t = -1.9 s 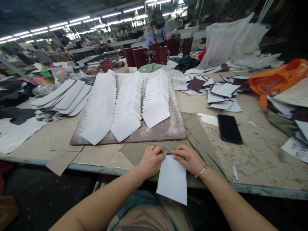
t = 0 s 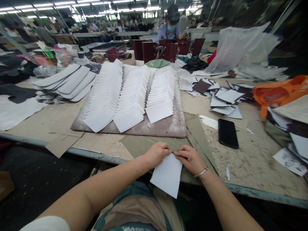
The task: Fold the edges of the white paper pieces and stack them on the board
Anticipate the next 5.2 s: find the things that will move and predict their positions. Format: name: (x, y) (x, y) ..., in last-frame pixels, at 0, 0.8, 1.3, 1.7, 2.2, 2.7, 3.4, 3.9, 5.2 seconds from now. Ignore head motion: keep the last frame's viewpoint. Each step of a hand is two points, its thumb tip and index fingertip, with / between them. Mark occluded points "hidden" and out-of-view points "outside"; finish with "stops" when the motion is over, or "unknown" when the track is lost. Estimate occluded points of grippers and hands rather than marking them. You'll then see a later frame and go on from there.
left hand: (168, 154)/(172, 154) (168, 155)/(172, 155) (168, 155)/(172, 155) (168, 157)/(175, 154) (168, 159)/(175, 154) (168, 158)/(175, 154) (168, 158)/(176, 154) (168, 158)/(175, 155) (164, 155)/(166, 156)
right hand: (177, 155)/(174, 155) (180, 157)/(178, 154) (180, 157)/(177, 159) (181, 159)/(178, 159) (189, 164)/(176, 159) (188, 157)/(183, 156) (178, 158)/(185, 157) (180, 159)/(187, 160) (182, 159)/(188, 162)

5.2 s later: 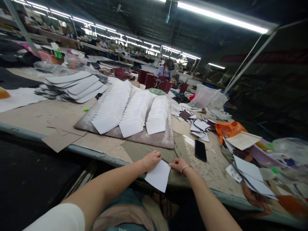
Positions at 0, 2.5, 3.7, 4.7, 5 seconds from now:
white paper piece with brown backing: (158, 175) (158, 175) (165, 168) (163, 171) (163, 171)
left hand: (158, 160)/(159, 162) (153, 164)/(157, 160) (155, 158)/(160, 155) (156, 162)/(158, 162) (156, 163)/(157, 162)
right hand: (171, 165)/(175, 167) (158, 155)/(161, 153) (168, 158)/(166, 151) (166, 162)/(160, 163) (167, 164)/(159, 161)

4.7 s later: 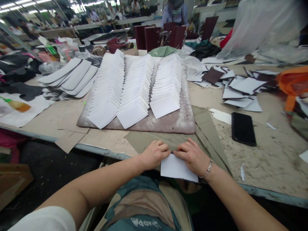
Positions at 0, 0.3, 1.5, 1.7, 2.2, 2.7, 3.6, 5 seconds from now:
left hand: (168, 156)/(170, 154) (168, 157)/(170, 155) (161, 155)/(165, 153) (159, 157)/(165, 153) (156, 155)/(165, 152) (155, 153)/(164, 152) (170, 152)/(178, 148) (170, 159)/(175, 156)
right hand: (182, 155)/(173, 155) (184, 156)/(171, 153) (182, 156)/(171, 155) (181, 156)/(172, 155) (177, 157)/(166, 154) (174, 157)/(166, 154) (187, 158)/(182, 150) (186, 162)/(183, 150)

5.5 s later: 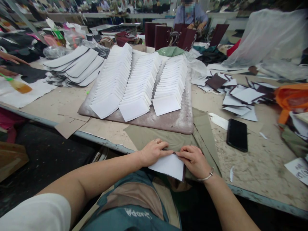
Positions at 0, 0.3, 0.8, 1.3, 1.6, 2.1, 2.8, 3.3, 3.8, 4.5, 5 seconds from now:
white paper piece with brown backing: (168, 165) (168, 166) (168, 166) (168, 166) (167, 166) (166, 164) (169, 162) (175, 150) (176, 153) (178, 155) (173, 156)
left hand: (164, 154)/(172, 152) (165, 154)/(173, 153) (165, 155)/(173, 153) (164, 154)/(169, 152) (163, 154)/(170, 153) (145, 151)/(156, 147) (159, 149)/(161, 146) (159, 145)/(156, 150) (165, 146)/(160, 152) (164, 154)/(157, 160) (158, 155)/(154, 162)
right hand: (179, 156)/(175, 155) (179, 157)/(175, 158) (182, 156)/(178, 148) (184, 158)/(173, 153) (180, 159)/(171, 155) (182, 159)/(172, 155) (185, 150)/(186, 136) (190, 144)/(186, 141) (192, 141)/(187, 146) (192, 139)/(190, 147) (190, 139)/(194, 149)

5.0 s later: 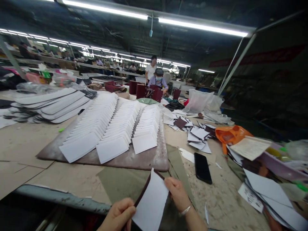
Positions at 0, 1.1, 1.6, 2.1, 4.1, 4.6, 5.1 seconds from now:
white paper piece with brown backing: (151, 202) hidden hidden (187, 145) hidden hidden hidden
white paper piece with brown backing: (145, 142) (145, 142) (145, 142) (145, 142) (160, 139) (152, 165) (140, 206)

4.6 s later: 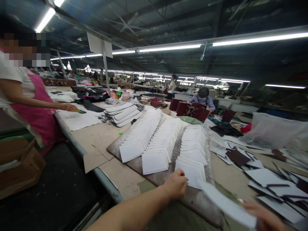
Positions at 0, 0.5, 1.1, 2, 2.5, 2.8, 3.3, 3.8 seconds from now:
white paper piece with brown backing: (199, 203) outside outside outside outside stops
left hand: (188, 185)/(188, 184) outside outside outside outside outside outside outside

